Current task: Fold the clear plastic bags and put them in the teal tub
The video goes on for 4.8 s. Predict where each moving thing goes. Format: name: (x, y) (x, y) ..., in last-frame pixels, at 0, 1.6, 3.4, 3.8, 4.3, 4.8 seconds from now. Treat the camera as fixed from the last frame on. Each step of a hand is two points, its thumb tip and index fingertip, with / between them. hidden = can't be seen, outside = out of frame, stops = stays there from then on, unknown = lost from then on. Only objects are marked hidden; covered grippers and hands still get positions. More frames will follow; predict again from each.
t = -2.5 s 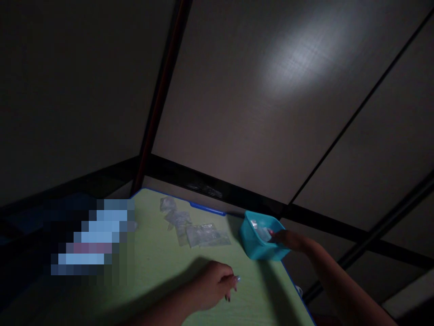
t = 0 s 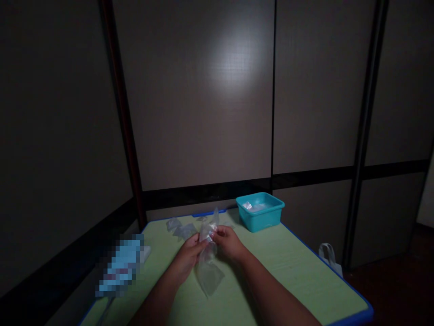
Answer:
clear plastic bag with handles: (209, 254) (203, 260) (207, 253) (205, 252) (204, 247) (204, 239)
left hand: (208, 240)/(210, 235) (186, 223)/(200, 231) (190, 228)/(197, 235) (184, 228)/(196, 235) (190, 227)/(195, 225) (179, 225)/(187, 219)
right hand: (211, 234)/(211, 239) (221, 222)/(223, 233) (217, 230)/(217, 230) (218, 225)/(219, 230) (217, 225)/(223, 217) (228, 221)/(232, 212)

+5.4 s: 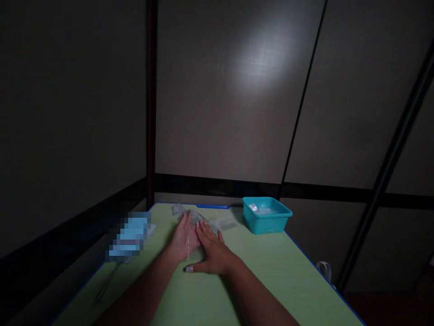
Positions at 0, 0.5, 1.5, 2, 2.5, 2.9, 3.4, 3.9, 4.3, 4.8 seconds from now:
clear plastic bag with handles: (197, 232) (197, 229) (209, 236) (212, 254) (205, 253) (209, 261) (203, 263) (205, 275) (206, 271) (206, 275)
left hand: (189, 212)/(198, 210) (181, 210)/(193, 211) (193, 214)/(196, 216) (195, 227)/(192, 230) (190, 215)/(183, 214) (213, 250)/(214, 232) (204, 242)/(198, 228) (220, 250)/(217, 229) (203, 240)/(194, 228) (214, 248)/(212, 233)
right hand: (192, 272)/(198, 225) (210, 260)/(193, 228) (229, 220)/(223, 220) (231, 240)/(232, 242) (237, 234)/(240, 236) (219, 231)/(220, 222) (208, 246)/(210, 228) (212, 265)/(214, 230) (221, 267)/(224, 232) (210, 252)/(213, 231)

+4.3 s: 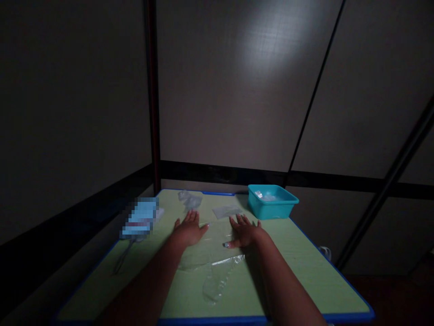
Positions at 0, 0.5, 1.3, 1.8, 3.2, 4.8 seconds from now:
clear plastic bag with handles: (213, 251) (213, 254) (211, 250) (217, 246) (204, 243) (203, 241)
left hand: (209, 223)/(200, 212) (220, 231)/(218, 218) (215, 226)/(211, 213) (215, 226)/(211, 212) (184, 250)/(175, 250) unknown
right hand: (227, 248)/(230, 217) (216, 234)/(219, 216) (223, 234)/(225, 214) (232, 236)/(233, 223) (238, 237)/(235, 225) (238, 237)/(235, 226)

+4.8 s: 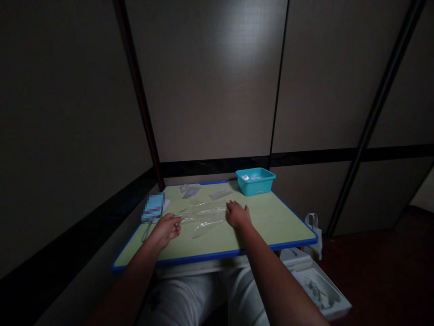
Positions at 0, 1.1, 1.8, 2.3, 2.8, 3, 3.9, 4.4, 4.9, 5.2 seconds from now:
clear plastic bag with handles: (203, 216) (202, 214) (207, 216) (211, 215) (218, 216) (206, 218) (199, 214) (209, 218) stops
right hand: (229, 210)/(227, 203) (221, 214)/(221, 202) (222, 214)/(222, 203) (225, 205)/(224, 197) (192, 207)/(194, 203) (203, 210)/(203, 203) unknown

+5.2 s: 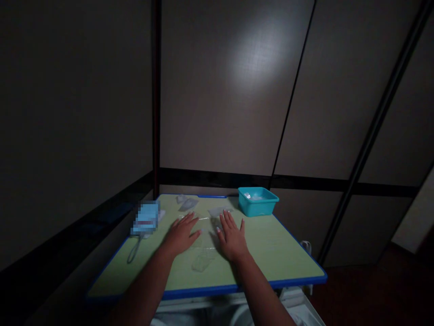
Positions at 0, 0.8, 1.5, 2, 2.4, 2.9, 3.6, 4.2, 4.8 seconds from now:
right hand: (218, 231)/(219, 216) (224, 232)/(229, 222) (199, 227)/(199, 218) (221, 227)/(223, 217) (224, 225)/(228, 216) (217, 232)/(218, 218) (213, 237)/(217, 218) (210, 240)/(215, 220) (219, 226)/(221, 215)

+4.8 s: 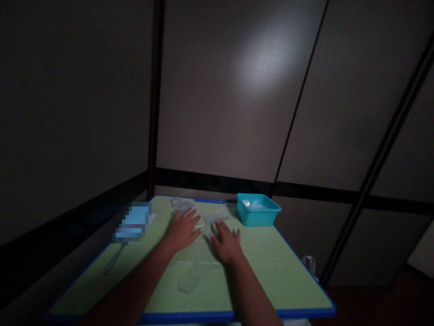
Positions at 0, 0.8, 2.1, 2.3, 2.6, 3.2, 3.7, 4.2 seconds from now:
left hand: (203, 231)/(202, 218) (208, 268)/(207, 239) (186, 311)/(199, 273) (185, 302)/(198, 267) (190, 284)/(200, 256) (197, 259)/(197, 260) (199, 242)/(201, 242) (200, 260)/(207, 246)
right hand: (212, 236)/(216, 223) (216, 254)/(224, 234) (230, 249)/(232, 241) (229, 251)/(230, 241) (218, 273)/(220, 250) (218, 275)/(218, 254) (220, 271)/(223, 262) (227, 259)/(224, 255)

